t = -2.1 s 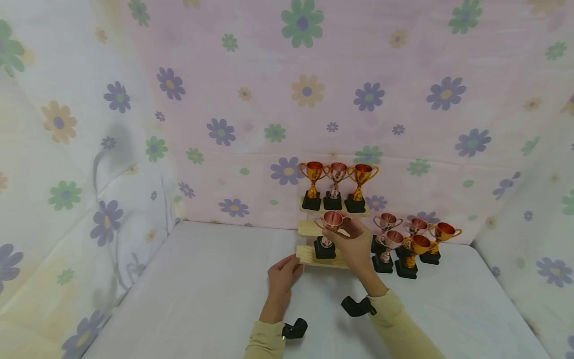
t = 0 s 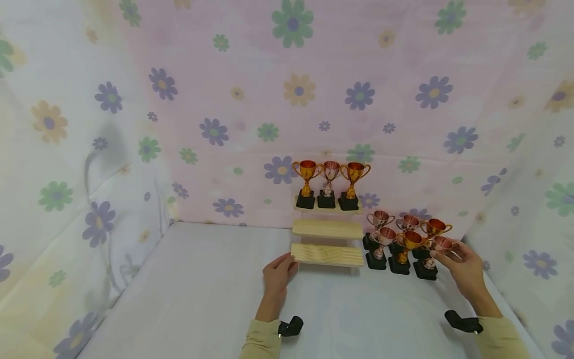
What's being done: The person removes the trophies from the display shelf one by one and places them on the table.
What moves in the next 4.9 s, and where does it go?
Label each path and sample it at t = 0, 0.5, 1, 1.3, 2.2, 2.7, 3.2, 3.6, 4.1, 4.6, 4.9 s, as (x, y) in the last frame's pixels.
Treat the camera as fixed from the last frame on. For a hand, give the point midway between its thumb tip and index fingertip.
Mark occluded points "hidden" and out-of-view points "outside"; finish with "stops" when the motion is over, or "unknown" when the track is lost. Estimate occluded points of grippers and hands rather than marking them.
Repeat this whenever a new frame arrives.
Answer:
gold trophy with black base: (306, 184) (306, 184) (306, 184) (306, 184) (307, 184) (309, 185) (299, 186) (279, 190) (277, 209) (280, 212) (277, 219)
left hand: (287, 255) (286, 255) (286, 255) (278, 240) (297, 171) (305, 170) (292, 174) (271, 179) (271, 197) (274, 203) (272, 209)
right hand: (430, 247) (429, 250) (422, 283) (372, 297) (356, 261) stops

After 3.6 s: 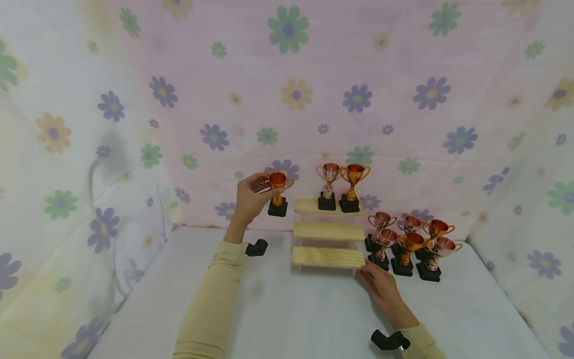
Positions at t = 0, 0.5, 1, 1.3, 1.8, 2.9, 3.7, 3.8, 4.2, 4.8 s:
gold trophy with black base: (278, 193) (277, 212) (280, 216) (277, 222) (277, 222) (282, 222) stops
rose-gold trophy with black base: (328, 186) (328, 186) (328, 186) (328, 186) (328, 186) (328, 186) (327, 187) (326, 188) (314, 192) (276, 207)
left hand: (271, 182) (272, 200) (275, 206) (273, 211) (272, 211) (308, 174) (325, 171) (322, 171) (308, 177) (267, 193)

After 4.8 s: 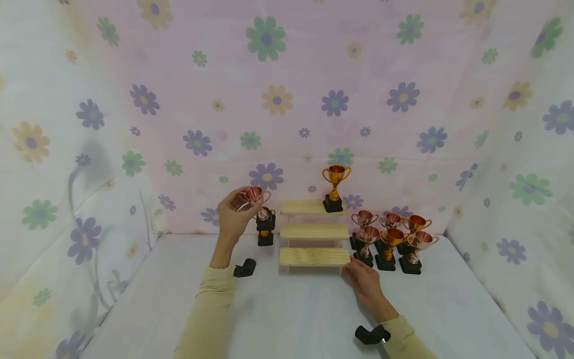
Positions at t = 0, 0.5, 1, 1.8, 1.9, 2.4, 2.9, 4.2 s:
rose-gold trophy with black base: (260, 208) (244, 218) (240, 226) (239, 222) (239, 223) (248, 226) stops
left hand: (252, 196) (237, 206) (235, 215) (233, 217) (232, 219) (222, 222) (248, 203) (333, 173)

